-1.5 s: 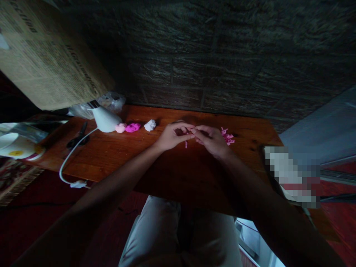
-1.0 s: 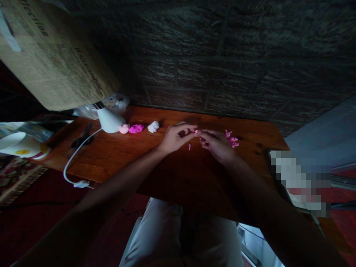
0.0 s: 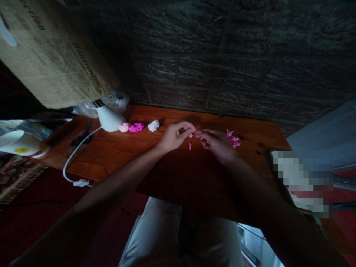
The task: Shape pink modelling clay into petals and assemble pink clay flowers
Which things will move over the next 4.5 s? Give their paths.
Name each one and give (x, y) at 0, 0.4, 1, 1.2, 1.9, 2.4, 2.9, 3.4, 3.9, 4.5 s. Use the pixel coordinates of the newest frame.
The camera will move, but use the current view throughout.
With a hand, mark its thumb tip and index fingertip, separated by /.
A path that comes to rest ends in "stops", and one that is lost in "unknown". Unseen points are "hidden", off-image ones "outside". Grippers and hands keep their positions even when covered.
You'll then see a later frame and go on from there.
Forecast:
small pink clay flower: (191, 135) (192, 136) (197, 134) (196, 133) (198, 132) (198, 131) (198, 134) (197, 132) (198, 133) (199, 134)
left hand: (195, 131)/(194, 132) (196, 132)/(194, 133) (198, 134)/(196, 133) (198, 135)/(196, 133) (198, 134)/(198, 133) (198, 135)/(198, 133) (199, 137)/(199, 135) (198, 135)/(198, 132) (199, 136)/(199, 133) (200, 139)/(201, 134)

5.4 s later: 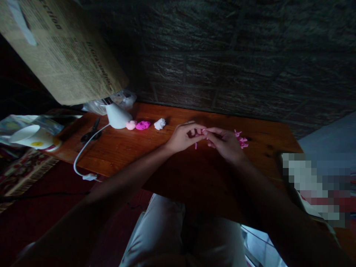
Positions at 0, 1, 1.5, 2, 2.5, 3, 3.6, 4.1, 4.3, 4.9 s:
small pink clay flower: (204, 131) (205, 132) (204, 132) (204, 129) (205, 128) (204, 130) (204, 130) (208, 128) stops
short pink clay strip: (196, 146) (196, 146) (196, 146) (196, 146) (196, 146) (196, 146) (196, 146) (196, 146) (196, 146) (203, 137)
left hand: (206, 136)/(207, 131) (206, 139)/(207, 129) (206, 139)/(207, 132) (205, 133)/(206, 129) (205, 130)/(205, 130) (206, 132)/(203, 135) (204, 130)/(204, 133) (201, 131)/(196, 137) (201, 140)/(193, 143) (204, 141)/(204, 138)
right hand: (202, 131)/(200, 134) (203, 131)/(202, 137) (203, 131)/(201, 136) (204, 129)/(203, 130) (203, 129)/(202, 130) (201, 130)/(201, 130) (202, 130)/(202, 132) (206, 127)/(206, 130) (206, 126)/(207, 131) (208, 128)/(209, 125)

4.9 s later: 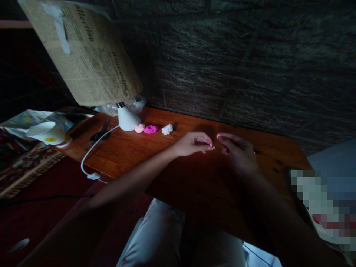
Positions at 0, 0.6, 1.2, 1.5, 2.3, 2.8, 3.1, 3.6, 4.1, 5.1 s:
short pink clay strip: (211, 146) (210, 139) hidden hidden hidden hidden hidden hidden hidden hidden
left hand: (212, 151)/(211, 147) (212, 146)/(210, 139) (212, 145)/(210, 140) (213, 144)/(214, 140) stops
right hand: (217, 138)/(217, 135) (215, 139)/(215, 137) (212, 140)/(214, 137) (214, 139)/(216, 136) (213, 139)/(216, 135) (214, 138)/(215, 135) (213, 139)/(215, 136) (213, 139)/(216, 136) (212, 140)/(217, 136) (211, 142)/(209, 141)

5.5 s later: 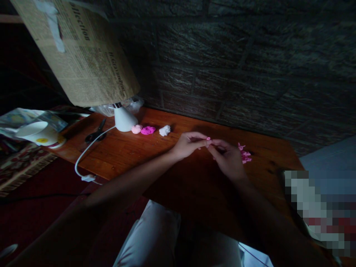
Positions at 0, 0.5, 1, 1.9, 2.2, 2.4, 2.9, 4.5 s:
short pink clay strip: hidden (200, 144) (206, 157) stops
left hand: (211, 143)/(209, 140) (210, 140)/(205, 139) (206, 160)/(206, 159) (209, 145)/(212, 144) (207, 144)/(210, 145) (206, 145)/(208, 145) (205, 147)/(205, 148) (203, 151)/(206, 151)

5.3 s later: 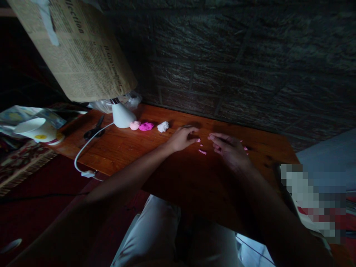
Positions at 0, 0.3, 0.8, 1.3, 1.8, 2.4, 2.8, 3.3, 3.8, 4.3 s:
small pink clay flower: (199, 140) (200, 139) (205, 138) (204, 139) (198, 136) (200, 133) (208, 138) (207, 136) stops
left hand: (199, 140)/(200, 135) (200, 140)/(201, 140) (205, 141)/(207, 139) (202, 144)/(204, 143) (197, 138)/(199, 139) (199, 135)/(202, 134) (207, 142)/(209, 140) (206, 139)/(207, 139) (205, 137)/(206, 139) (203, 137)/(204, 138)
right hand: (209, 137)/(208, 136) (208, 138)/(206, 139) (206, 140)/(203, 141) (206, 142)/(203, 143) (207, 144)/(202, 146) (206, 140)/(206, 138) (206, 139)/(206, 135) (205, 139)/(206, 133) (206, 139)/(205, 136) (203, 139)/(202, 137)

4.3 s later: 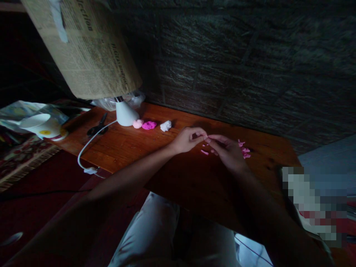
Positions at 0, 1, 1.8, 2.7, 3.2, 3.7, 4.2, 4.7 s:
small pink clay flower: (207, 137) (210, 136) (211, 136) (211, 137) (213, 135) (214, 136) (211, 137) (209, 137)
left hand: (206, 137)/(207, 139) (210, 137)/(210, 140) (210, 137)/(213, 139) (207, 138)/(207, 142) (204, 132)/(215, 137) (205, 133)/(212, 134) (208, 140)/(210, 140) (208, 140)/(211, 137)
right hand: (206, 140)/(205, 137) (208, 138)/(207, 136) (210, 137)/(209, 135) (209, 138)/(207, 139) (213, 136)/(210, 134) (215, 133)/(213, 136) (212, 136)/(210, 139) (210, 137)/(205, 140)

